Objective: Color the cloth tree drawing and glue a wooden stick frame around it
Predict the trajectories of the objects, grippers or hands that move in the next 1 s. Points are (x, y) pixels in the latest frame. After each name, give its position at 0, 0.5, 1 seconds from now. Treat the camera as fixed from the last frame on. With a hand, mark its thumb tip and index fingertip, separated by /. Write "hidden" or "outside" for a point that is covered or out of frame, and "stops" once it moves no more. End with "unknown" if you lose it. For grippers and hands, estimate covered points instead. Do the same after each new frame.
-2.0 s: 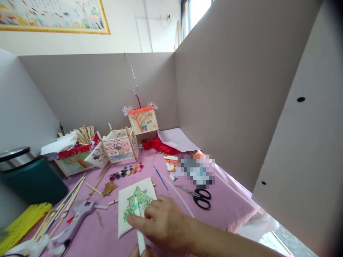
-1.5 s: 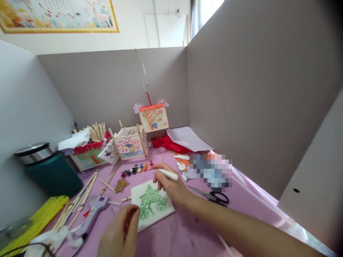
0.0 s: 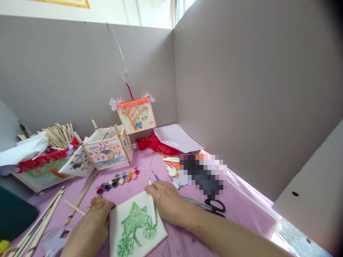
white marker with green tip: (153, 206) (153, 196) (154, 200)
left hand: (105, 215)/(115, 213) (102, 209)/(112, 196) (98, 208)/(104, 204)
right hand: (153, 198)/(149, 196) (154, 187)/(148, 182) (150, 191)/(145, 188)

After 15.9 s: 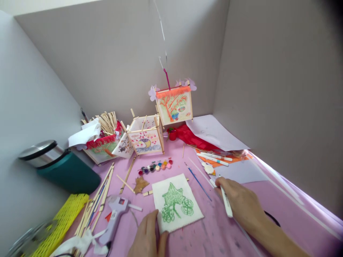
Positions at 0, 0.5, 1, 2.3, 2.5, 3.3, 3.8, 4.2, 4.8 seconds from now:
white marker with green tip: (226, 200) (206, 191) (202, 187) (191, 173) stops
white cloth with green tree drawing: (176, 202) (175, 201) (173, 196) stops
left hand: (158, 228)/(156, 213) (155, 219)/(154, 206) (153, 211)/(151, 198) (152, 202)/(155, 194) (151, 203)/(155, 194) stops
right hand: (221, 190)/(220, 189) (196, 188)/(193, 182) (191, 180)/(188, 175) (180, 174)/(181, 179) (180, 176)/(181, 180) (182, 173)/(183, 176) (181, 175)/(182, 177) (180, 175)/(181, 178) (180, 176)/(182, 181)

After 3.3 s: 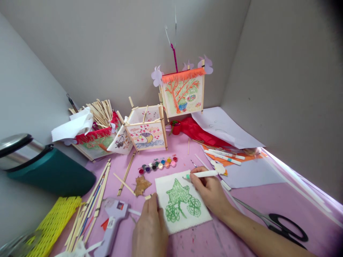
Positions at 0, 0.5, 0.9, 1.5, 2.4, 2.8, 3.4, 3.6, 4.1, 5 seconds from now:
white marker with green tip: (203, 174) (203, 175) (201, 175) (203, 175) (208, 184) (204, 193) (200, 199) (200, 199) (198, 201) (202, 201)
left hand: (156, 209)/(157, 196) (155, 211)/(157, 196) (156, 212)/(159, 197) (156, 212)/(158, 196) (175, 220)/(177, 205) (183, 236)/(185, 218) (184, 244)/(185, 222) (186, 243)/(184, 223) stops
right hand: (191, 175)/(191, 177) (190, 177)/(190, 179) (189, 177)/(189, 180) (190, 179)/(192, 184) (195, 187)/(197, 192) (191, 197)/(193, 202) (189, 203)/(189, 207) (189, 203)/(189, 207) (189, 203)/(190, 208) (191, 206)/(192, 210)

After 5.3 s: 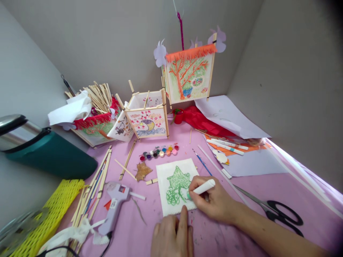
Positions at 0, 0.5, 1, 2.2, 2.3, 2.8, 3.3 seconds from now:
right hand: (191, 194)/(193, 197) (191, 197)/(193, 201) (191, 201)/(194, 204) (192, 198)/(195, 202) (193, 198)/(196, 202) (194, 198)/(198, 202) (193, 201)/(196, 204)

